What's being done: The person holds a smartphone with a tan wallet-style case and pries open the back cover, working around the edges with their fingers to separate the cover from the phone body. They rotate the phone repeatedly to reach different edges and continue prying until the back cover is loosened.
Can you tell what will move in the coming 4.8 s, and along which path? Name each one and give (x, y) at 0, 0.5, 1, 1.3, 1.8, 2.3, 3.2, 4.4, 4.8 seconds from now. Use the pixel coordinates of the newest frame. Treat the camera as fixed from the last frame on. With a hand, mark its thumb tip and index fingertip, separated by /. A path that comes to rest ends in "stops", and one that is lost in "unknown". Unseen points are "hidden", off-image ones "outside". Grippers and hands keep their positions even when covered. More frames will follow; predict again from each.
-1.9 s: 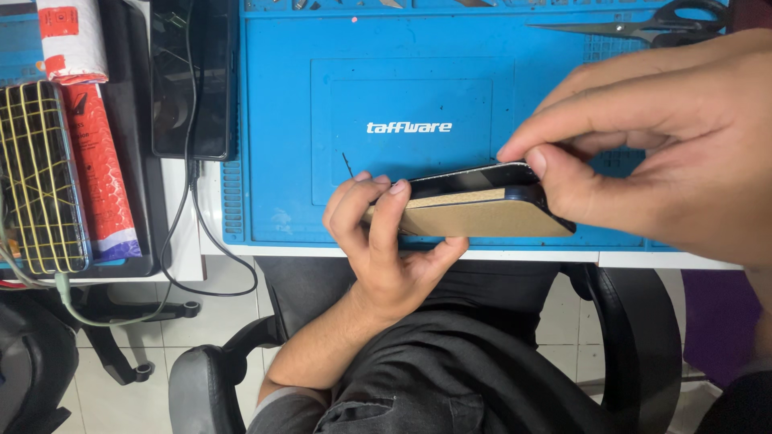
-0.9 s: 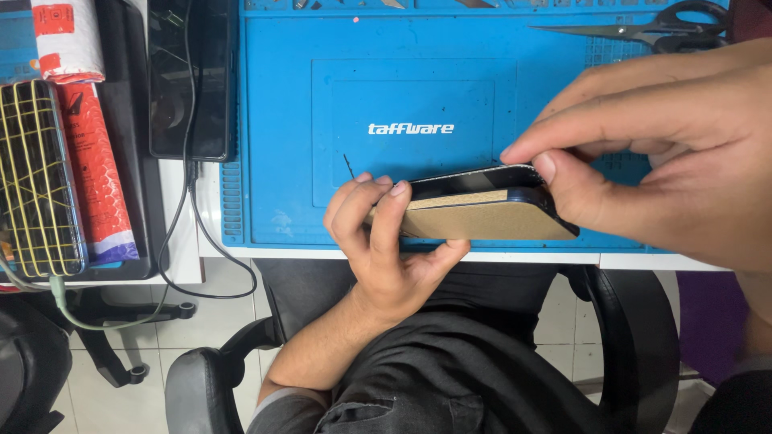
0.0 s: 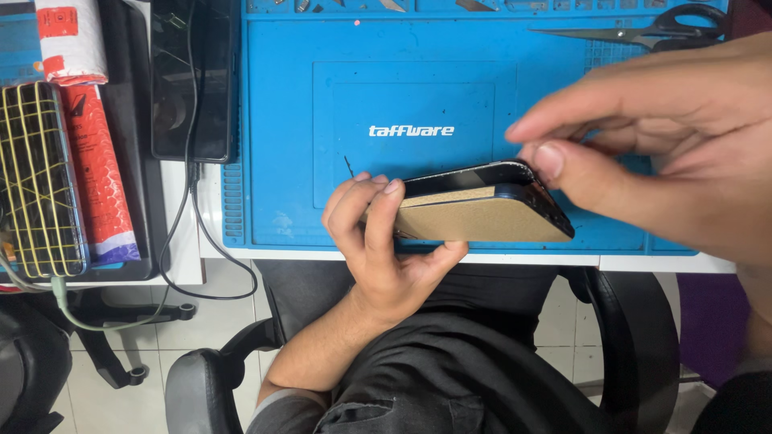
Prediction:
right hand: (540, 144)/(527, 125) (529, 159)/(513, 139) (544, 140)/(523, 120) (534, 147)/(519, 135) (531, 166)/(512, 145) (534, 164)/(511, 146) (543, 144)/(530, 103) (547, 155)/(506, 133) (540, 174)/(528, 152)

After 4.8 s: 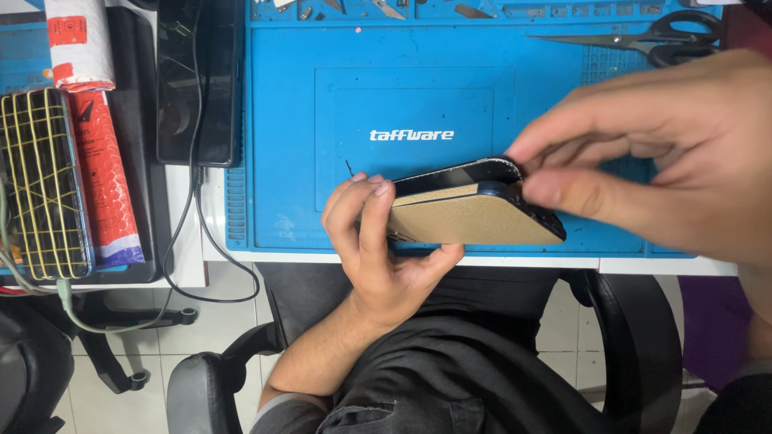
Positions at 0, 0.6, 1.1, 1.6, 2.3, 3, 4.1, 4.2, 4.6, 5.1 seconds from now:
right hand: (538, 177)/(526, 155) (545, 173)/(560, 168) (559, 153)/(580, 146) (528, 155)/(510, 159) (526, 170)/(510, 151) (522, 175)/(517, 155) (560, 155)/(575, 157) (562, 150)/(550, 148) (534, 158)/(506, 147) (546, 187)/(501, 152)

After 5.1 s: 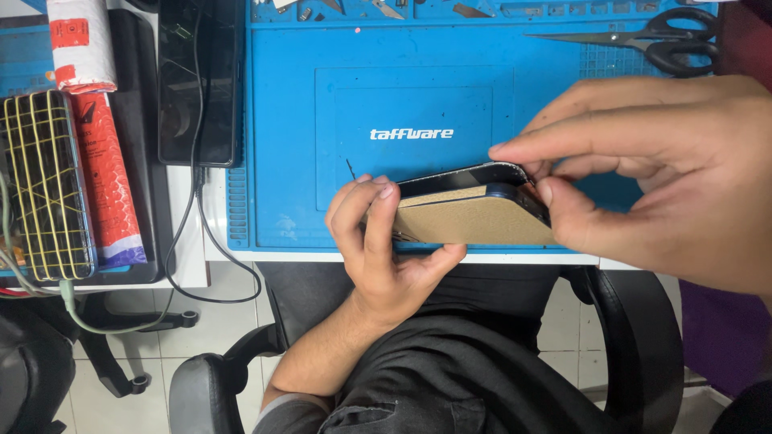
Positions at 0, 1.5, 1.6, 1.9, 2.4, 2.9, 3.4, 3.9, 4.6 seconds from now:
right hand: (546, 183)/(500, 148) (538, 170)/(504, 143) (543, 183)/(500, 146) (540, 165)/(504, 140) (554, 142)/(555, 132) (548, 161)/(525, 141) (536, 168)/(514, 144) (553, 206)/(504, 155) (538, 177)/(521, 167)

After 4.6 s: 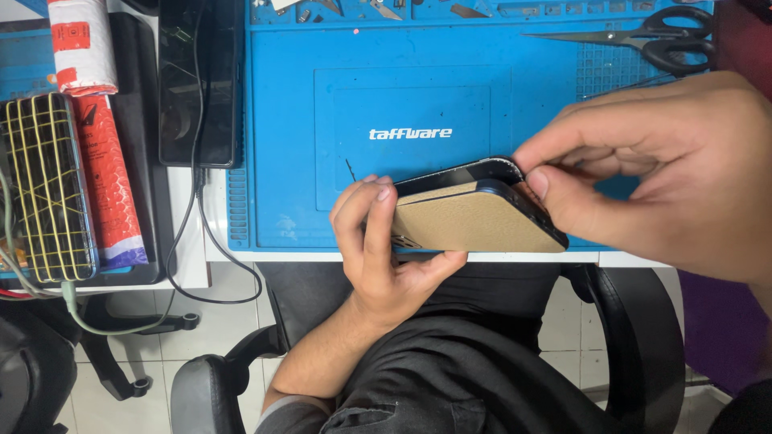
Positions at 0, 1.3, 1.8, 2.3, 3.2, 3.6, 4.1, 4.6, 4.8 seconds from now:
smartphone with tan cover: (466, 211) (516, 194) (478, 204) (482, 202) (468, 195) (467, 192) (474, 191) (468, 198) (472, 198)
left hand: (470, 245)/(388, 190) (525, 225)/(438, 167) (464, 234)/(428, 195) (446, 229)/(439, 191) (443, 219)/(436, 176) (443, 218)/(435, 175) (438, 214)/(430, 172) (439, 224)/(428, 185) (441, 227)/(429, 191)
right hand: (536, 174)/(519, 164) (622, 254)/(485, 151) (591, 260)/(439, 169) (518, 144)/(487, 149) (484, 151)/(456, 143) (472, 149)/(444, 144) (480, 145)/(452, 136) (489, 163)/(458, 153) (527, 138)/(459, 145)

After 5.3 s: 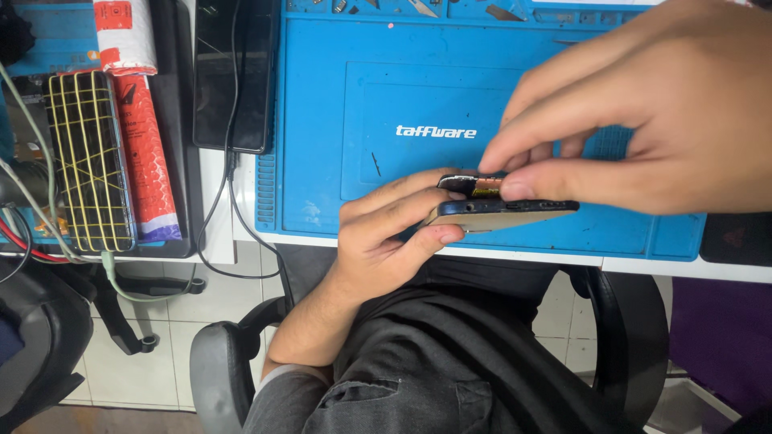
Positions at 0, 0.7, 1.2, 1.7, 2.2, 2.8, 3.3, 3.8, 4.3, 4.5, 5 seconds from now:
right hand: (519, 185)/(502, 168) (538, 133)/(511, 122) (512, 190)/(487, 171) (523, 187)/(491, 169) (543, 185)/(490, 173) (569, 166)/(500, 171) (581, 152)/(554, 136) (539, 204)/(533, 182) (561, 205)/(563, 168) (560, 195)/(568, 165) (606, 94)/(595, 90)

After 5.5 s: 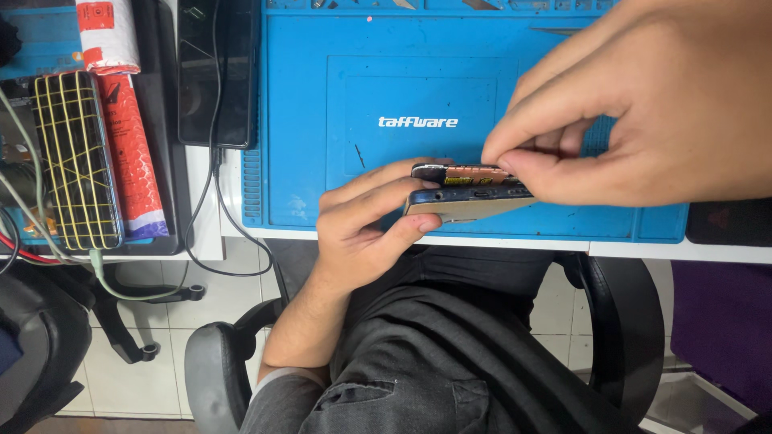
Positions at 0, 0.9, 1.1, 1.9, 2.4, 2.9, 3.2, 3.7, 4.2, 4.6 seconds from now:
right hand: (504, 171)/(493, 159) (554, 118)/(536, 122) (568, 143)/(544, 130) (542, 106)/(554, 112) (553, 134)/(541, 129) (530, 151)/(512, 142) (526, 165)/(512, 155) (530, 167)/(515, 157) (539, 170)/(518, 159) (543, 167)/(518, 155)

